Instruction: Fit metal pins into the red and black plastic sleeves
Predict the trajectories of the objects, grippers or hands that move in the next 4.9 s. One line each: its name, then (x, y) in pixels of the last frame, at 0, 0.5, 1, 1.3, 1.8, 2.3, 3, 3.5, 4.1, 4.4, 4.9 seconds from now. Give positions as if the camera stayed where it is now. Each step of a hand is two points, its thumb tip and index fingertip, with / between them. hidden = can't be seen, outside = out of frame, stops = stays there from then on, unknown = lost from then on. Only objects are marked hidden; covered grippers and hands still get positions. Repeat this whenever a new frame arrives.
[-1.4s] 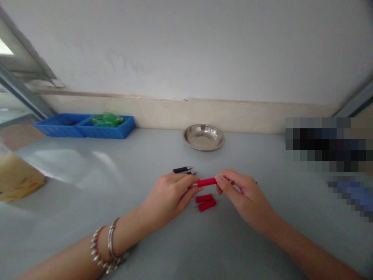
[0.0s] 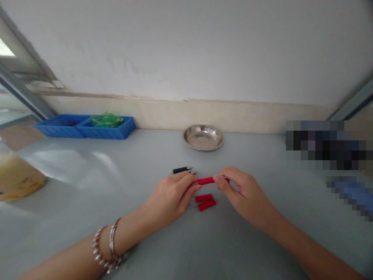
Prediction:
red plastic sleeve: (206, 180) (207, 182) (207, 181) (205, 180) (199, 184) (199, 189) stops
black plastic sleeve: (185, 173) (185, 173) (185, 173) (185, 173) (185, 173) (187, 175) (188, 176) (201, 181) (203, 183) stops
small metal tip: (194, 173) (194, 173) (194, 173) (194, 173) (194, 173) (194, 173) (197, 174) (211, 180) hidden hidden hidden
left hand: (199, 186)/(198, 189) (199, 186)/(197, 191) (200, 186)/(196, 191) (199, 186)/(201, 184) (195, 186)/(194, 186) (189, 180)/(191, 178) (184, 179)/(186, 176) (196, 185)/(202, 182) (200, 189)/(199, 186) stops
right hand: (214, 176)/(220, 192) (215, 174)/(221, 190) (215, 173)/(223, 191) (215, 176)/(219, 189) (222, 176)/(224, 181) (222, 178)/(226, 181) (216, 179)/(220, 175) (212, 178)/(217, 194) (213, 177)/(220, 194) (213, 178)/(216, 191) (212, 179)/(215, 190)

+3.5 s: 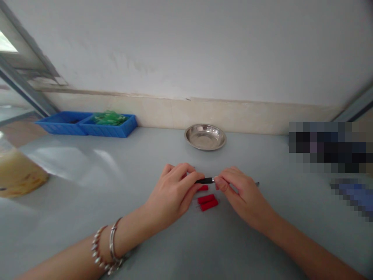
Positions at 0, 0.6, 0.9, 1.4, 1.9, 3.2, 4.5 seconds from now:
black plastic sleeve: (204, 180) (206, 182) (207, 182) (206, 183) (205, 181) (206, 180) (196, 183)
left hand: (198, 184)/(204, 181) (203, 188)/(201, 185) (202, 187)/(202, 185) (201, 186)/(202, 185) (201, 184)/(201, 184) (200, 183)/(202, 183) (193, 184)/(193, 184)
right hand: (215, 178)/(219, 194) (216, 176)/(223, 194) (216, 178)/(219, 190) (215, 178)/(218, 190) (215, 181)/(214, 183) (215, 184)/(217, 184) (225, 178)/(223, 183)

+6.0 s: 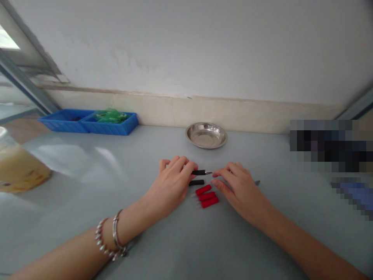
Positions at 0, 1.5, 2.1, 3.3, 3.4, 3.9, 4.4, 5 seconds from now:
black plastic sleeve: (198, 173) (207, 182) stops
small metal tip: (209, 172) hidden hidden hidden hidden (220, 175) (219, 176) hidden
left hand: (191, 175)/(196, 173) (201, 184)/(204, 183) stops
right hand: (213, 180)/(212, 180) (214, 179)/(220, 190) (214, 179)/(218, 185) (217, 178)/(218, 184) stops

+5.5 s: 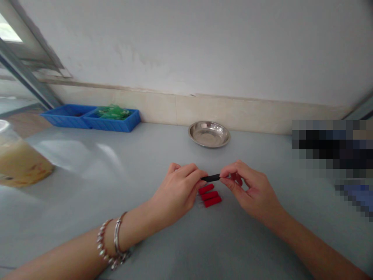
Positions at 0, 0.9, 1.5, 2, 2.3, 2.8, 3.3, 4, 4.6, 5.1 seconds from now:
black plastic sleeve: (211, 178) (212, 179) (213, 178) (212, 178) (212, 178) (213, 178) (212, 178) (208, 180) (206, 181) (197, 169)
left hand: (203, 182)/(207, 181) (204, 183)/(208, 181) (203, 181)/(208, 180) (203, 182)/(207, 181) (203, 181)/(208, 180) (203, 182)/(208, 181) (204, 183)/(208, 181) (203, 185)/(204, 183) (201, 186)/(202, 184) (189, 174)/(190, 172)
right hand: (225, 178)/(222, 182) (225, 179)/(222, 181) (227, 178)/(223, 181) (226, 179)/(221, 177) (225, 179)/(221, 177) (225, 178)/(220, 178) (226, 177)/(222, 176) (227, 171)/(222, 169) (227, 174)/(220, 172) (225, 175)/(223, 174)

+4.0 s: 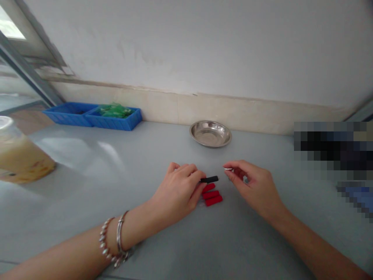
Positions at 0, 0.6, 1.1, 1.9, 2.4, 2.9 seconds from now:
black plastic sleeve: (209, 180) (207, 180) (198, 168) (200, 177) stops
small metal tip: (228, 169) (226, 171) (226, 173) (222, 179) stops
left hand: (204, 184)/(204, 182) (202, 185)/(203, 183) (190, 173)/(191, 171) (195, 178)/(196, 179) (198, 181)/(199, 181) (198, 183)/(200, 182)
right hand: (228, 171)/(223, 168) (228, 174)/(221, 172) (226, 174)/(224, 174) (222, 179)/(219, 181) (222, 180)/(219, 180) (223, 179)/(219, 177)

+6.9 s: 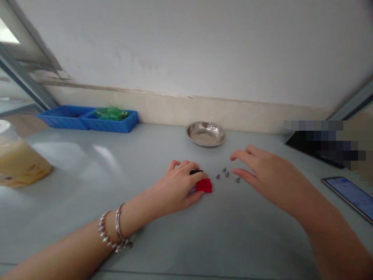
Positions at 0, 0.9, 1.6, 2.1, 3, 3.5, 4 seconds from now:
red plastic sleeve: (205, 190) (205, 190) (207, 195) (205, 194) (202, 182) (205, 184) (206, 185)
small metal tip: hidden hidden (248, 180) (226, 184) (210, 178) (216, 181) (217, 182)
left hand: (203, 193)/(207, 184) (204, 198)/(208, 193) (206, 203)/(207, 201) (207, 196)/(204, 197) (204, 185)/(203, 185) (207, 187)/(207, 187) (207, 188)/(209, 187)
right hand: (236, 170)/(233, 164) (246, 178)/(247, 170) (250, 181)/(249, 184) (226, 187)/(228, 190) (209, 180)/(210, 181) (212, 186)/(209, 183) (212, 186)/(211, 184)

